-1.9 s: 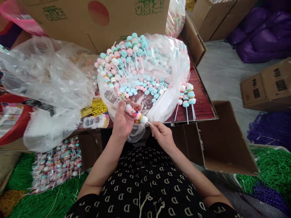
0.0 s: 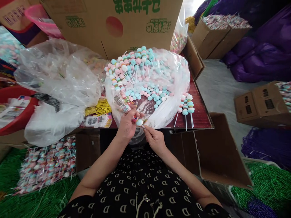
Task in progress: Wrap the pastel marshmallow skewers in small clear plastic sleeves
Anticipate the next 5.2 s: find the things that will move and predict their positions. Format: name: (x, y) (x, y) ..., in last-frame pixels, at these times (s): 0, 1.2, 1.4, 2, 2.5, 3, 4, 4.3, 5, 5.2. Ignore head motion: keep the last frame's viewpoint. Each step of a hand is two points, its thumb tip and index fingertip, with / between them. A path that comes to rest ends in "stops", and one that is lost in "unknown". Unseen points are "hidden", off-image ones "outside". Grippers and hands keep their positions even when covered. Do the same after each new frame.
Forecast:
pastel marshmallow skewer: (135, 118) (141, 115) (142, 116) (144, 115) (142, 115) (144, 115) (145, 115) (145, 114) (143, 114) (141, 112)
clear printed plastic sleeve: (127, 109) (141, 105) (142, 106) (145, 105) (145, 107) (146, 107) (147, 107) (147, 106) (146, 107) (142, 105)
left hand: (137, 107)/(135, 107) (147, 124)/(145, 118) (148, 124)/(145, 118) (147, 120)/(148, 119) (146, 118)/(145, 115) (147, 121)/(146, 113) unknown
right hand: (143, 129)/(139, 127) (145, 116)/(142, 115) (145, 117)/(143, 116) (146, 117)/(146, 118) (151, 118)/(149, 118) (150, 117)/(147, 117) (148, 117)/(145, 115) (147, 116)/(145, 116) (146, 114)/(147, 116) (148, 117)/(145, 117)

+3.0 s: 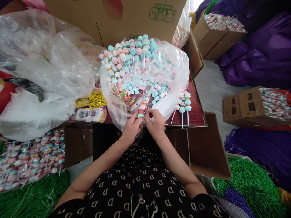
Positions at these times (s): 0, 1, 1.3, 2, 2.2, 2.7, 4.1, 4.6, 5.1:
pastel marshmallow skewer: (142, 111) (143, 111) (142, 110) (140, 110) (138, 107) (139, 108) (139, 110) (138, 108) (137, 107)
clear printed plastic sleeve: (145, 102) (146, 102) (145, 102) (143, 102) (141, 100) (141, 99) (140, 100) (140, 100) (138, 98)
right hand: (148, 113)/(145, 112) (146, 112)/(143, 111) (145, 111)/(143, 112) (144, 110)/(144, 112) (145, 112)/(143, 113) (145, 110)/(143, 110) (142, 110)/(140, 110) (142, 107)/(142, 111) (147, 112)/(145, 109)

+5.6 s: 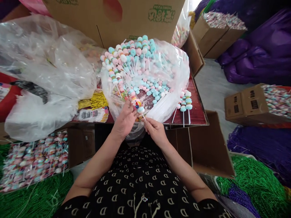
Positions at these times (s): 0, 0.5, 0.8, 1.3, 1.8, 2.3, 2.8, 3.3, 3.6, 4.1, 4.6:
pastel marshmallow skewer: (138, 105) (132, 110) (133, 112) (133, 111) (133, 110) (134, 111) (135, 109) (135, 108) (140, 110) stops
clear printed plastic sleeve: (133, 97) (126, 103) (126, 104) (127, 103) (126, 103) (128, 107) (131, 104) (133, 102) (141, 104) (142, 106) (143, 106)
left hand: (135, 107)/(135, 100) (121, 95)/(127, 94) (126, 97)/(131, 97) (130, 99)/(134, 98) (135, 108)/(136, 103) (137, 106)/(138, 103) (140, 109)/(141, 109) (141, 112)/(140, 111) (145, 116)/(143, 117) (144, 118)/(142, 118) (146, 116)/(143, 117)
right hand: (144, 120)/(138, 120) (145, 124)/(141, 124) (145, 123)/(141, 128) (142, 125)/(138, 124) (142, 123)/(138, 122) (143, 124)/(139, 121) (142, 123)/(138, 121) (147, 119)/(141, 118) (145, 114)/(140, 114) (145, 114)/(141, 115) (145, 115)/(142, 115)

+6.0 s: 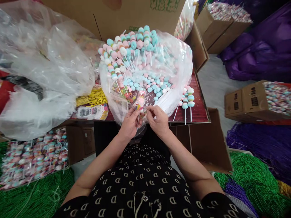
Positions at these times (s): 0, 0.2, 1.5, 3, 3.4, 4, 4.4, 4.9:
pastel marshmallow skewer: (140, 106) (142, 106) (143, 107) (146, 107) (147, 107) (146, 108) stops
clear printed plastic sleeve: (141, 101) (143, 99) (145, 101) (148, 103) (149, 103) (148, 103) (147, 102) (147, 104)
left hand: (142, 108)/(139, 108) (145, 110)/(141, 110) (145, 114)/(142, 109) (146, 113)/(140, 107) (145, 111)/(141, 108) (147, 113)/(145, 109) (146, 113)/(143, 108) (147, 112)/(143, 111)

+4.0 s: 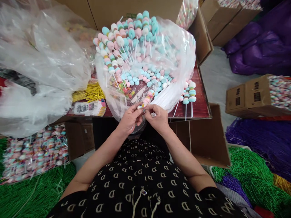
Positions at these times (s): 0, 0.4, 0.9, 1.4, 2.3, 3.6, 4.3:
pastel marshmallow skewer: (145, 103) (145, 103) (144, 104) (144, 102) (141, 103) (142, 104) (134, 102)
clear printed plastic sleeve: (148, 98) (147, 97) (146, 99) (147, 98) (143, 97) (142, 98) (129, 96)
left hand: (146, 108)/(144, 104) (145, 108)/(142, 104) (147, 107)/(142, 107) (144, 110)/(141, 102) (143, 109)/(139, 101) (143, 110)/(141, 106) (125, 94)/(128, 94)
right hand: (148, 111)/(144, 110) (148, 110)/(146, 107) (147, 108)/(144, 107) (146, 110)/(142, 111) (146, 109)/(142, 109) (145, 110)/(143, 111) (143, 115)/(138, 112)

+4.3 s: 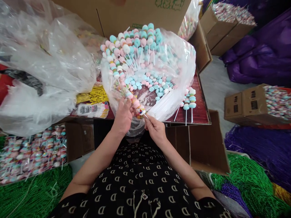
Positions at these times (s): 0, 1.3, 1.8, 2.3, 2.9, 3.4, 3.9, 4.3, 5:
pastel marshmallow skewer: (137, 106) (144, 105) (139, 105) (142, 106) (142, 108) (145, 107) (147, 108) (146, 109) (144, 109)
clear printed plastic sleeve: (132, 100) (140, 99) (138, 100) (143, 101) (144, 102) (146, 101) (149, 104) (148, 105) (145, 105)
left hand: (130, 98)/(131, 98) (143, 110)/(142, 111) (144, 111)/(142, 107) (145, 112)/(146, 104) (144, 114)/(141, 102) (147, 115)/(145, 103) (148, 114)/(148, 111) (147, 117)/(147, 106) (145, 117)/(142, 103)
right hand: (145, 119)/(141, 116) (147, 117)/(143, 110) (146, 118)/(140, 116) (148, 112)/(145, 113) (146, 116)/(144, 116) (148, 114)/(146, 114) (149, 116)/(149, 116) (147, 114)/(147, 115) (150, 116)/(148, 114)

